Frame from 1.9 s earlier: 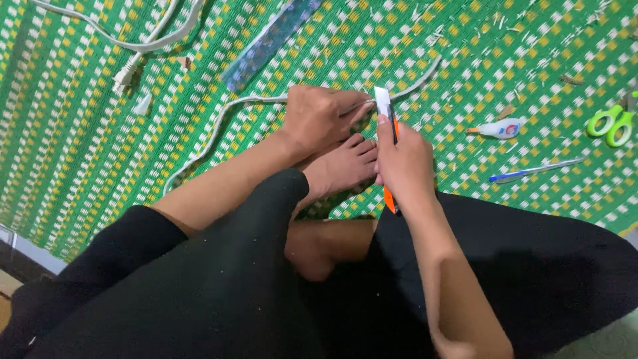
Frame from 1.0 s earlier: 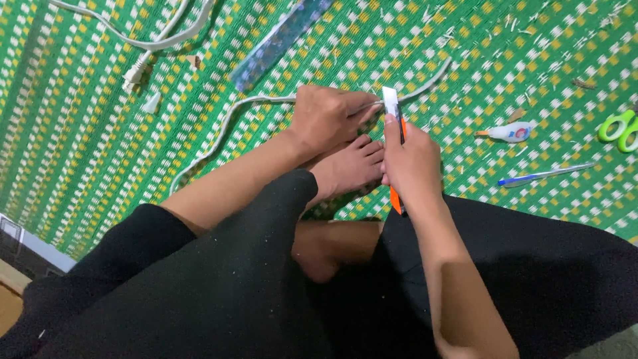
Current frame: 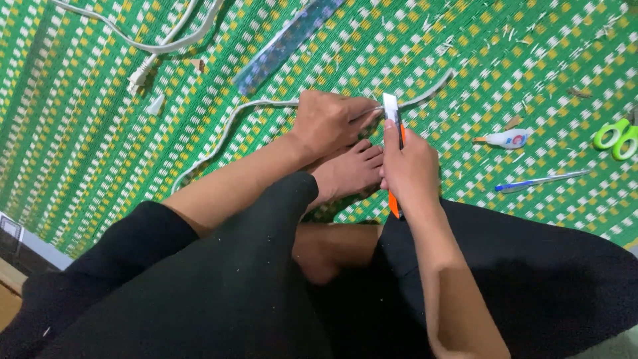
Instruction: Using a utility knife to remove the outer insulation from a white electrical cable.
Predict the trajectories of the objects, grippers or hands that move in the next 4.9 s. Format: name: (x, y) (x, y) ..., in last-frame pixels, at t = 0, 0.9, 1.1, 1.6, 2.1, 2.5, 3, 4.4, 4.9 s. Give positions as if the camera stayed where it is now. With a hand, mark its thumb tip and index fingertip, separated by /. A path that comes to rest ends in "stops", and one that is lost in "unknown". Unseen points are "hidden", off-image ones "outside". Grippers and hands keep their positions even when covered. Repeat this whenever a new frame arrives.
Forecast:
orange utility knife: (397, 153) (398, 152) (396, 150) (397, 150) (396, 149) (402, 147) (405, 147) (394, 139) (396, 141)
white electrical cable without plug: (272, 104) (272, 101) (273, 103) (272, 100) (271, 100) (267, 94) (279, 92) (342, 98) (349, 103)
left hand: (373, 108)/(377, 108) (373, 105)/(375, 106) (372, 106)/(375, 107) (373, 104)/(375, 102) (370, 103)/(376, 101) (375, 104)/(376, 94) (291, 105)/(275, 47) (379, 137)/(372, 138) (374, 121)/(370, 122)
right hand: (390, 125)/(382, 161) (389, 125)/(383, 159) (388, 124)/(383, 158) (388, 123)/(383, 158) (385, 123)/(382, 160) (400, 119)/(388, 152) (411, 113)/(393, 142) (383, 114)/(385, 150) (383, 115)/(386, 152)

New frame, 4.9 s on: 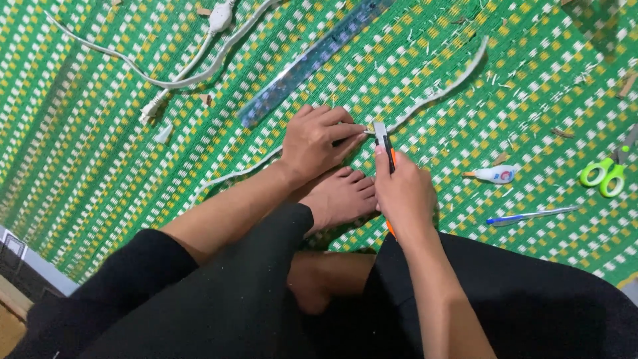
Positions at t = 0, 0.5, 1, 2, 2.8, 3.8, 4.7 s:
left hand: (367, 155)/(364, 155) (376, 183)/(370, 180) (379, 162)/(373, 159) (376, 157)/(373, 155) (368, 155)/(367, 153) (373, 127)/(365, 130) (372, 125)/(364, 128)
right hand: (376, 151)/(379, 185) (379, 150)/(381, 182) (385, 151)/(386, 186) (389, 150)/(386, 180) (384, 166)/(398, 143) (380, 162)/(393, 141) (379, 159)/(392, 141)

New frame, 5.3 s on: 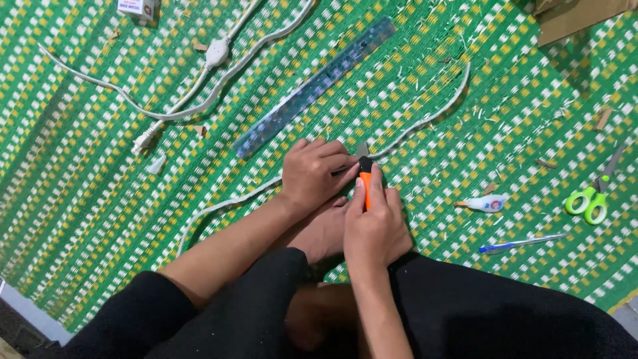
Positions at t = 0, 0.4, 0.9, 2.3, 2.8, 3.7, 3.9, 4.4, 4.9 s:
orange utility knife: (367, 192) (373, 199) (376, 203) (390, 194) (387, 191) (394, 192) (395, 194) (395, 192) (382, 191)
left hand: (359, 160)/(351, 162) (359, 159)/(351, 162) (360, 157)/(351, 161) (368, 205)/(362, 202) (362, 225)/(366, 221) (363, 182)/(355, 180) (370, 202)/(360, 203) (366, 185)/(356, 182) (363, 162)/(350, 167)
right hand: (361, 183)/(377, 167) (365, 193)/(379, 176) (368, 196)/(382, 181) (380, 185)/(390, 167) (379, 181)/(391, 165) (383, 184)/(390, 167) (384, 183)/(391, 167) (384, 182)/(391, 166) (376, 182)/(387, 166)

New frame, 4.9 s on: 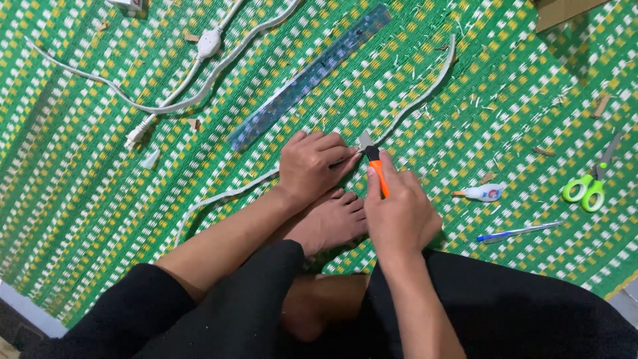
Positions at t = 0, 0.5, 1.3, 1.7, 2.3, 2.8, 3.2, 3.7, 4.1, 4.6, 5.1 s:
orange utility knife: (381, 178) (391, 186) (396, 181) (388, 177) (387, 173) (431, 168) (417, 177) (415, 176) (415, 176) (416, 176) (395, 171)
left hand: (361, 150)/(348, 155) (367, 192)/(357, 191) (366, 202)/(360, 194) (370, 193)/(358, 197) (360, 174)/(357, 174) (364, 180)/(354, 178) (366, 182)/(358, 176) (364, 182)/(355, 179) (371, 201)/(360, 200) (364, 180)/(355, 179) (372, 201)/(363, 198)
right hand: (375, 170)/(386, 154) (380, 177)/(390, 159) (385, 171)/(392, 156) (380, 168)/(391, 152) (379, 166)/(391, 149) (415, 162)/(426, 141) (400, 173)/(404, 153) (405, 176)/(402, 156) (408, 173)/(404, 155) (405, 174)/(403, 155) (387, 165)/(393, 145)

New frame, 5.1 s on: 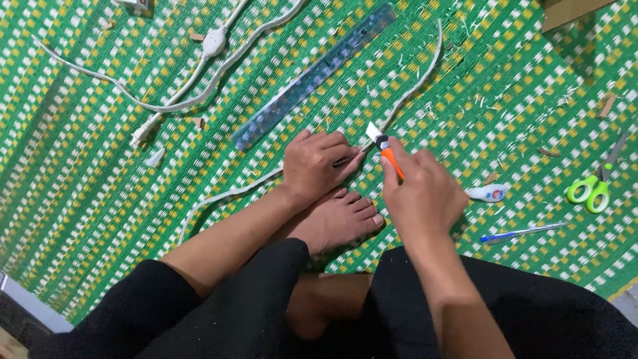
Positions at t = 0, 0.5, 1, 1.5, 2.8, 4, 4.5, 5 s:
orange utility knife: (397, 168) (395, 169) (403, 172) (407, 169) (397, 177) (397, 179) (399, 178) (392, 182)
left hand: (373, 198)/(365, 195) (370, 176)/(360, 174) (372, 202)/(366, 193) (368, 179)/(357, 177) (373, 195)/(361, 194) (373, 193)/(365, 192) (363, 173)/(357, 170) (368, 197)/(365, 190)
right hand: (388, 161)/(395, 141) (385, 161)/(395, 143) (386, 164)/(393, 143) (411, 155)/(402, 147) (402, 168)/(394, 157) (390, 173)/(387, 162) (394, 170)/(391, 162) (386, 173)/(382, 163)

